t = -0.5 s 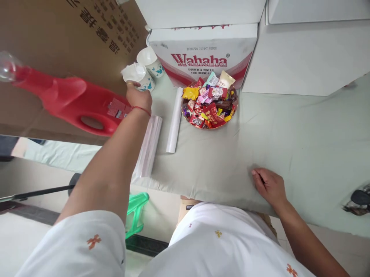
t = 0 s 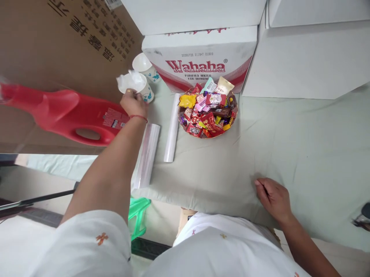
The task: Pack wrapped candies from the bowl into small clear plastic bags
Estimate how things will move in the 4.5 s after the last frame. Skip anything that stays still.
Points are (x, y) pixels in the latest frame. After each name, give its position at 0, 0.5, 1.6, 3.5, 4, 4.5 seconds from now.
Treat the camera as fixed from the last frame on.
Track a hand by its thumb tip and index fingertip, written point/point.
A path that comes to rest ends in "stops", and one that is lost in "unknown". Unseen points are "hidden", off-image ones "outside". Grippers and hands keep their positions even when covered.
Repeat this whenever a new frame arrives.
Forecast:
white paper cup with blue leaves: (138, 86) hidden (165, 152) (156, 109) stops
white paper cup with blue leaves: (146, 67) (146, 67) (146, 67) hidden (126, 66) (126, 81)
bunch of folded plastic bags: (131, 82) hidden (190, 149) (197, 155) stops
right hand: (256, 183)/(256, 187) (256, 184)/(256, 188) (245, 181)/(245, 186) (241, 178)/(240, 182) stops

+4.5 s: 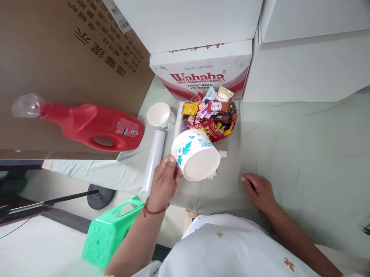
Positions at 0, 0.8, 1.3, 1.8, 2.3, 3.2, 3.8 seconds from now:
white paper cup with blue leaves: (161, 116) (161, 116) (161, 116) (150, 116) (159, 85) stops
white paper cup with blue leaves: (135, 93) (135, 129) (150, 112) (132, 107) (152, 76) stops
clear plastic bag: hidden hidden hidden hidden hidden (225, 159) (224, 204)
right hand: (242, 179)/(243, 185) (243, 179)/(244, 186) (243, 179)/(243, 184) (243, 179)/(243, 185) (243, 179)/(242, 184) (225, 168)/(225, 160) (225, 211)/(228, 206)

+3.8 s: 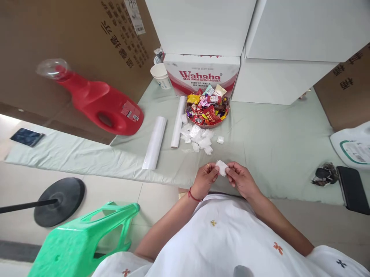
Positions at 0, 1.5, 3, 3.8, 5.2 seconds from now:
clear plastic bag: (222, 167) (228, 166) (228, 167) (233, 164) (235, 161)
left hand: (221, 166)/(218, 171) (222, 163)/(219, 163) (218, 163)/(215, 162) (226, 155)/(223, 159) (234, 168)/(234, 169)
right hand: (224, 168)/(225, 171) (238, 167)/(237, 164) (256, 158)/(255, 158) (238, 163)/(236, 165) (238, 160)/(238, 165)

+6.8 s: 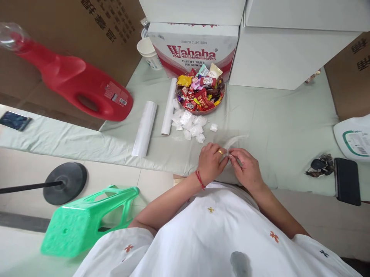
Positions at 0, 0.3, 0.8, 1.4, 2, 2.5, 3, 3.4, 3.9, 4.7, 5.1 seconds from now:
thick white plastic roll: (145, 129) (145, 129) (145, 129) (145, 129) (145, 129) (145, 129) (145, 127) (133, 129) (165, 105) (165, 112) (165, 112)
bunch of folded plastic bags: (190, 123) (190, 123) (190, 123) (190, 123) (188, 120) (181, 116) stops
clear plastic bag: (230, 146) (229, 150) (233, 156) (227, 156) (237, 155) (238, 154) (228, 142) (196, 144) (196, 144) (228, 150) (234, 150)
left hand: (228, 156)/(226, 153) (222, 152)/(221, 153) (230, 161)/(227, 163) (218, 146)/(215, 150) (208, 145)/(215, 138) (198, 134)/(202, 126) (150, 140)/(131, 130) (146, 144)/(137, 140) (173, 124)/(163, 119) (234, 157)/(226, 156) (224, 150)/(217, 151)
right hand: (231, 156)/(228, 157) (237, 156)/(235, 158) (234, 151)/(233, 152) (235, 146)/(234, 150) (246, 149)/(245, 154) (246, 152)/(244, 156) (230, 148)/(227, 149) (191, 135)/(189, 137) (192, 133)/(190, 136) (225, 155)/(223, 157) (247, 148)/(244, 151)

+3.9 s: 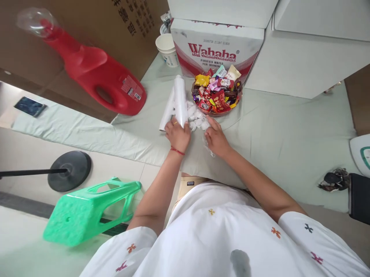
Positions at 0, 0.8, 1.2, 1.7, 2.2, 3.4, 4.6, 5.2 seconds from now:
clear plastic bag: (209, 145) (244, 156) (249, 156) (248, 160) (256, 154) (262, 168) (234, 142) (243, 149)
left hand: (186, 124)/(176, 118) (250, 163)/(240, 161) (239, 155)/(230, 155) (238, 160)/(230, 161) (252, 168)/(248, 165) (236, 147)/(237, 146) (215, 124)/(211, 132) (219, 129)/(213, 134)
right hand: (206, 134)/(203, 137) (239, 160)/(236, 162) (262, 155)/(258, 158) (259, 152)/(256, 155) (259, 150)/(256, 154) (278, 153)/(268, 157) (250, 125)/(246, 131) (268, 148)/(268, 149)

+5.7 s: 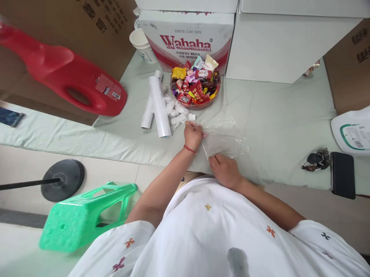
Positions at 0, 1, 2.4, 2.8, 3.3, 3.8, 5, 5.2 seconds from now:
clear plastic bag: (224, 141) (218, 140) (214, 141) (212, 146) stops
red and brown wrapped candies: hidden hidden (198, 91) (198, 87) (214, 110) (212, 139) stops
left hand: (202, 124)/(196, 124) (214, 144)/(207, 130) (212, 149)/(202, 131) (212, 148)/(202, 131) (211, 149)/(202, 131) (213, 152)/(199, 129) stops
right hand: (213, 161)/(211, 163) (232, 129)/(235, 127) (228, 106)/(233, 97) (192, 90)/(204, 85) (215, 120)/(217, 114) (217, 146)/(210, 133) (215, 148)/(209, 135) (215, 147)/(211, 137)

